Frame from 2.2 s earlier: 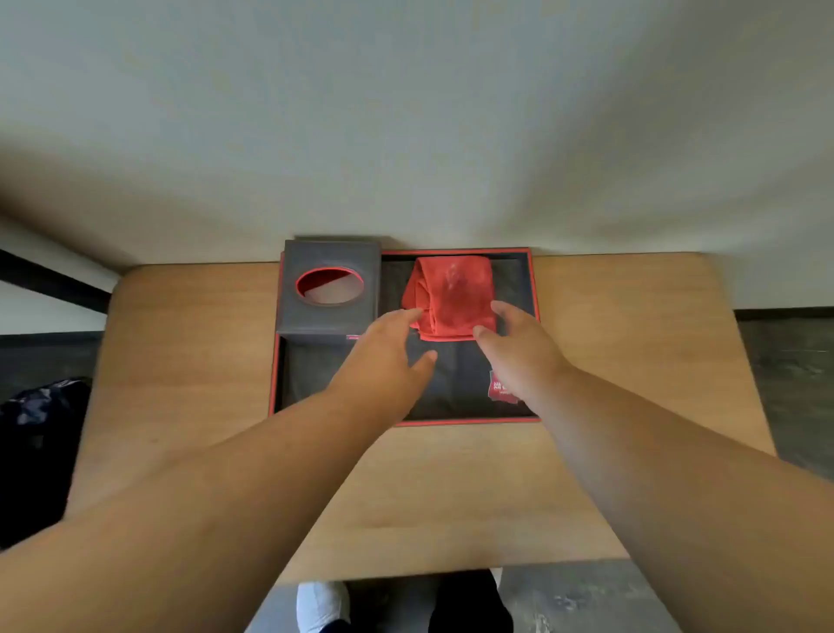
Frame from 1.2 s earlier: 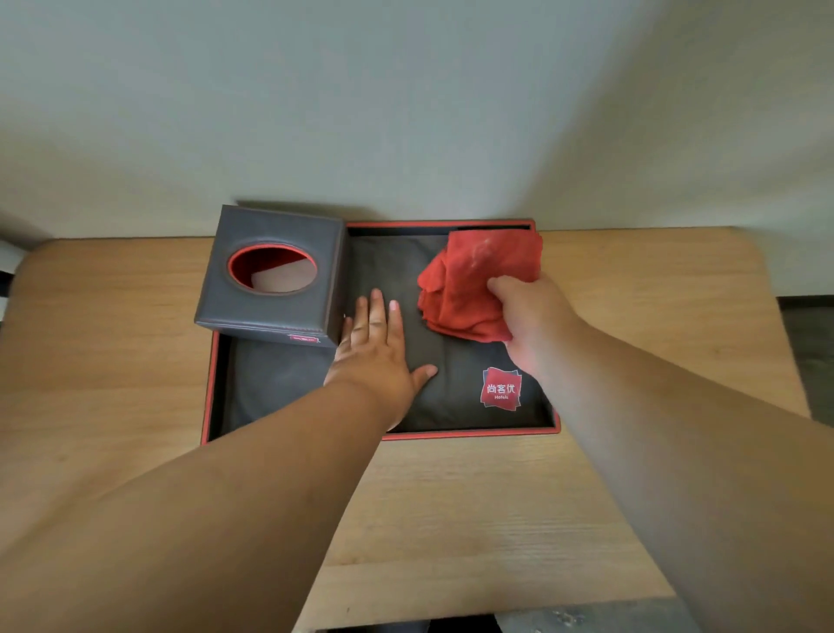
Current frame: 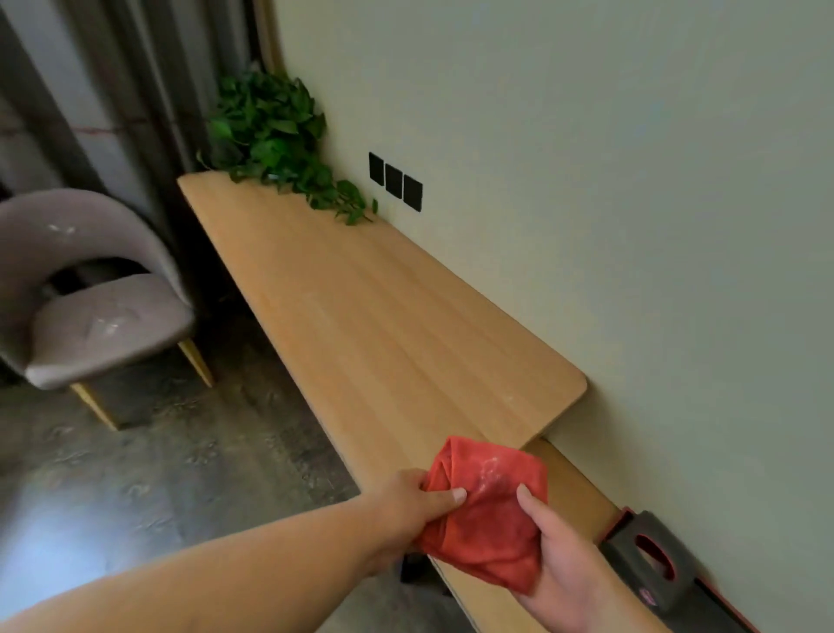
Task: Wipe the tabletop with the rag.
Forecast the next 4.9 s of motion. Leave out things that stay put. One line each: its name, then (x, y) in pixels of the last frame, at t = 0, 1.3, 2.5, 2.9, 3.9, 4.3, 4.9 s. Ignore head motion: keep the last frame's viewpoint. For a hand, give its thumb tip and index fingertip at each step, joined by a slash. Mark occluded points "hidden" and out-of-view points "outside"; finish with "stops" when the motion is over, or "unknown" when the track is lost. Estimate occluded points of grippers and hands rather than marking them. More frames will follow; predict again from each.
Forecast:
red rag: (485, 512) (274, 275) (320, 318) (323, 310) (280, 285) (280, 306) (331, 322)
left hand: (470, 498)/(465, 497) (271, 274)/(276, 282) (276, 297)/(286, 275) (276, 295)/(280, 266) (254, 307)/(275, 264) (254, 312)/(278, 269) (274, 300)/(294, 279)
right hand: (506, 491)/(468, 497) (288, 267)/(273, 273) (303, 337)/(334, 335) (315, 313)/(351, 320) (263, 306)/(275, 290) (266, 332)/(282, 315) (325, 334)/(357, 334)

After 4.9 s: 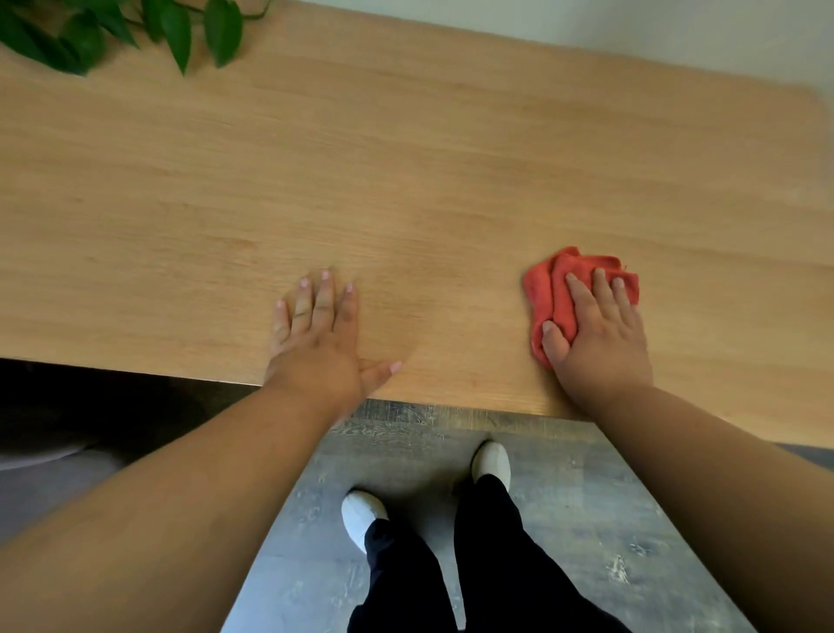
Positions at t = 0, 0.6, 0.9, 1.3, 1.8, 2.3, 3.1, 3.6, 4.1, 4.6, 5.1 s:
red rag: (577, 303) (376, 260) (238, 257) (212, 288) (400, 273) (543, 277) (652, 283) (454, 267) (281, 271) (554, 296) (398, 261)
left hand: (400, 353)/(342, 277) (368, 356)/(267, 257) (261, 349)/(153, 257) (239, 389)/(171, 278) (392, 386)/(379, 255) (517, 374)/(520, 250) (520, 360)/(495, 260) (368, 351)/(327, 269) (245, 352)/(186, 270) (243, 350)/(197, 268) (246, 349)/(200, 269)
right hand: (548, 322)/(573, 275) (311, 293)/(342, 232) (170, 295)/(174, 251) (165, 351)/(158, 296) (348, 329)/(362, 260) (487, 314)/(506, 255) (592, 302)/(623, 264) (397, 303)/(422, 248) (234, 319)/(237, 262) (505, 323)/(536, 279) (330, 293)/(373, 242)

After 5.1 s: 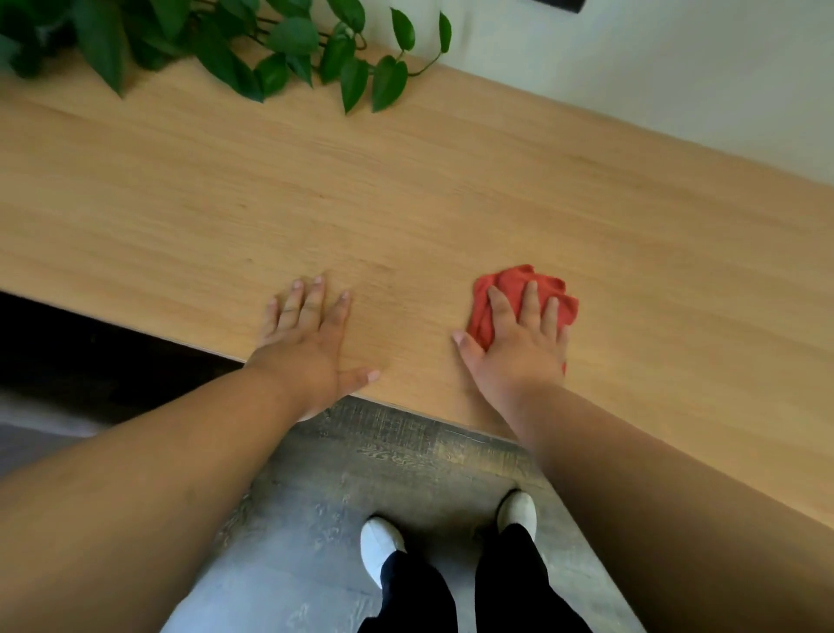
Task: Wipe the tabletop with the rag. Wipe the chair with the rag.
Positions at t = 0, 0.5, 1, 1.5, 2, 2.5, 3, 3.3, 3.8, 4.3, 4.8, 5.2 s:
red rag: (523, 308) (524, 336) (548, 341) (581, 361) outside outside outside outside outside outside (31, 601) (104, 602)
left hand: (378, 366)/(342, 286) (375, 366)/(344, 284) (576, 368)/(556, 346) (572, 427)/(583, 380) outside outside outside outside outside outside stops
right hand: (458, 327)/(495, 285) (490, 375)/(498, 321) (562, 317)/(544, 297) (606, 311)/(538, 333) outside outside outside outside outside outside outside (135, 631)/(97, 609)

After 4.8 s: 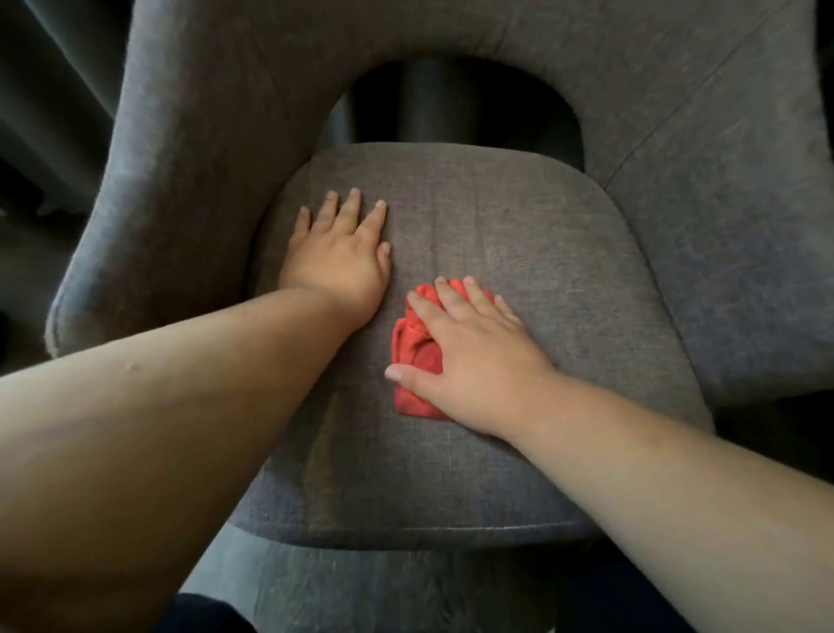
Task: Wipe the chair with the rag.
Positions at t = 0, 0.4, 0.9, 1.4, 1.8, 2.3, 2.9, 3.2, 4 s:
red rag: (437, 347) (447, 460) (476, 209) (425, 293) (436, 431) (475, 237) (419, 275) (419, 410) (459, 156)
right hand: (385, 367)/(412, 288) (422, 558)/(424, 445) (462, 178)/(470, 188) (395, 332)/(410, 272) (413, 503)/(408, 394) (464, 231)/(471, 228) (394, 323)/(401, 280) (421, 491)/(394, 420) (456, 186)/(456, 164)

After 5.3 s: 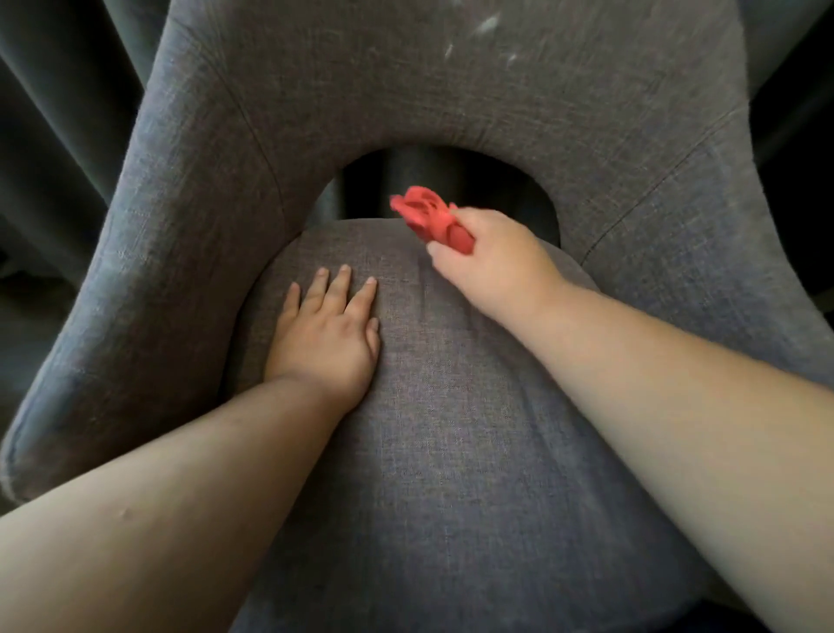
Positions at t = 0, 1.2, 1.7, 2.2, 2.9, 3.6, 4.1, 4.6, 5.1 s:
red rag: (433, 219) (434, 433) hidden hidden (432, 25) outside (469, 105) outside outside
right hand: (429, 247)/(427, 236) (418, 524)/(403, 448) unknown

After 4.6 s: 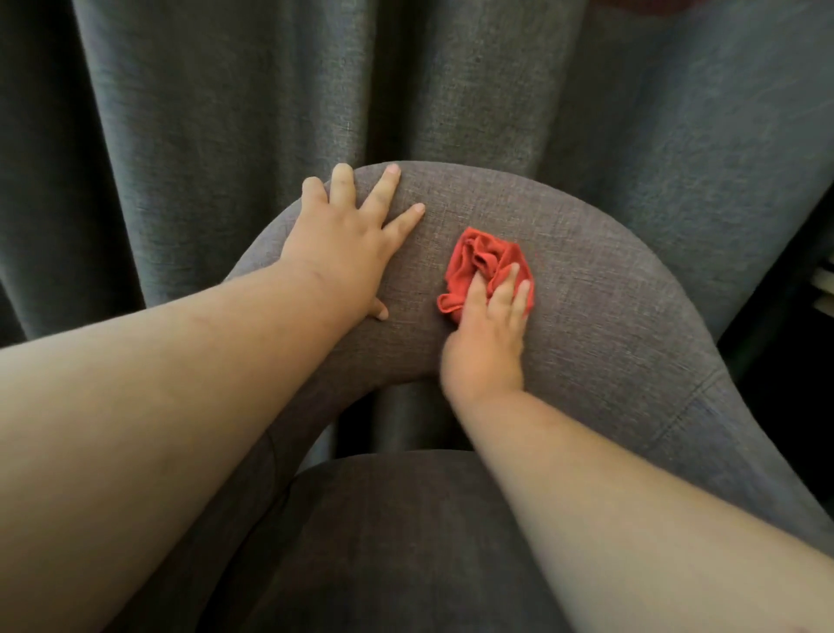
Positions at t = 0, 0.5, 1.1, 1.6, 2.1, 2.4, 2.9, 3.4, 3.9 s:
red rag: (486, 274) (541, 258) (421, 236) (519, 256) (515, 265) (457, 269) (546, 272) (503, 328) (591, 228)
left hand: (396, 307)/(426, 194) (396, 305)/(425, 192) (392, 293)/(407, 178) (391, 302)/(405, 174) (394, 304)/(421, 189) (397, 306)/(420, 191) (397, 304)/(420, 191) (520, 379)/(515, 347) (570, 170)/(599, 143)
right hand: (469, 328)/(486, 266) (530, 319)/(556, 252) (399, 299)/(405, 223) (505, 308)/(523, 249) (506, 328)/(521, 257) (428, 324)/(464, 262) (531, 325)/(560, 258) (515, 305)/(465, 310) (632, 150)/(554, 188)

